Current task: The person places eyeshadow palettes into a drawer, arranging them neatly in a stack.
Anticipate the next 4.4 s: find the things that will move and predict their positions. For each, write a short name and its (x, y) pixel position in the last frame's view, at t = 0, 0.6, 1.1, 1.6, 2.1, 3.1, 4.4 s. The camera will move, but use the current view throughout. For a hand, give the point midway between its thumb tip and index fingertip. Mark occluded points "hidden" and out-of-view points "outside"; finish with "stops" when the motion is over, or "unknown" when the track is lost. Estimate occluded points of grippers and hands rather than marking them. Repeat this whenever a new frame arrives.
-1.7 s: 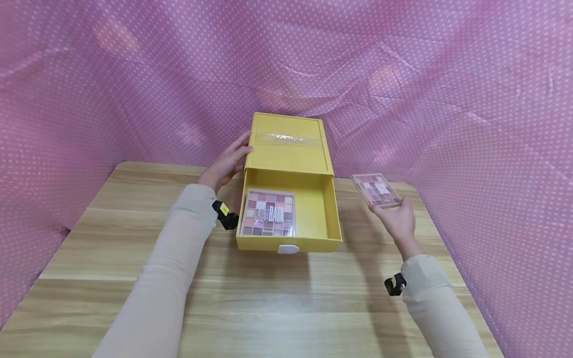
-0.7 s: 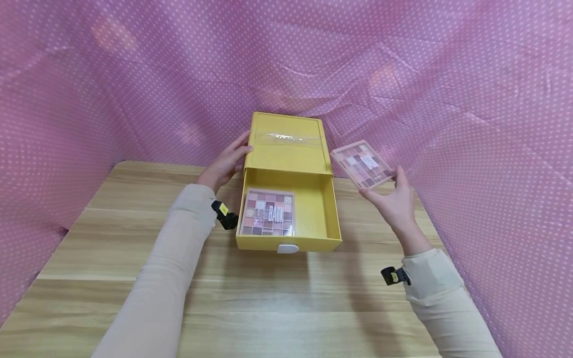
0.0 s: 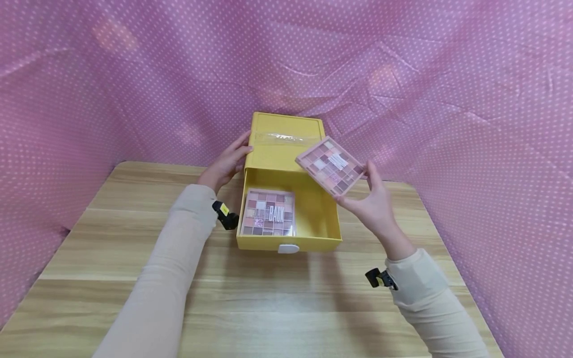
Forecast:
pink eyeshadow palette: (331, 167) (306, 182) (281, 199) (276, 207) (272, 208) (267, 211) (270, 216)
right hand: (345, 179) (324, 191) (302, 203) (294, 206) (290, 207) (287, 210) (287, 229)

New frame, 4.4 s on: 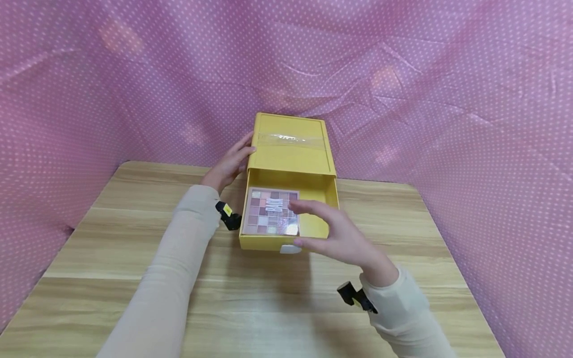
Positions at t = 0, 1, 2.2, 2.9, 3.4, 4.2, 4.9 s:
pink eyeshadow palette: (271, 213) (271, 213) (271, 213) (272, 207) (272, 197) (273, 182) hidden
yellow drawer with white handle: (292, 215) (292, 215) (292, 214) (292, 209) (292, 200) (292, 190) (289, 179)
right hand: (289, 224) (279, 273) (285, 253) (286, 247) (284, 236) (284, 215) (281, 194)

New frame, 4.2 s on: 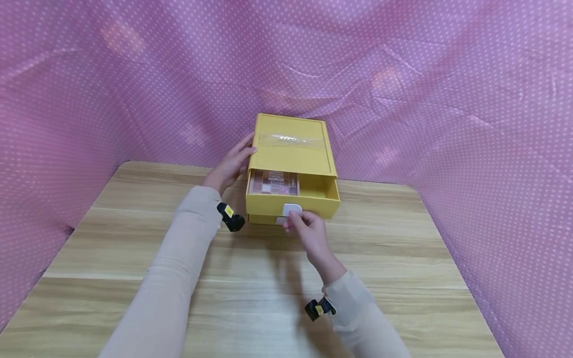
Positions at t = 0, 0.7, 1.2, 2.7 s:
yellow drawer with white handle: (293, 191) (289, 180) stops
right hand: (285, 216) (282, 195) (283, 188) (267, 190)

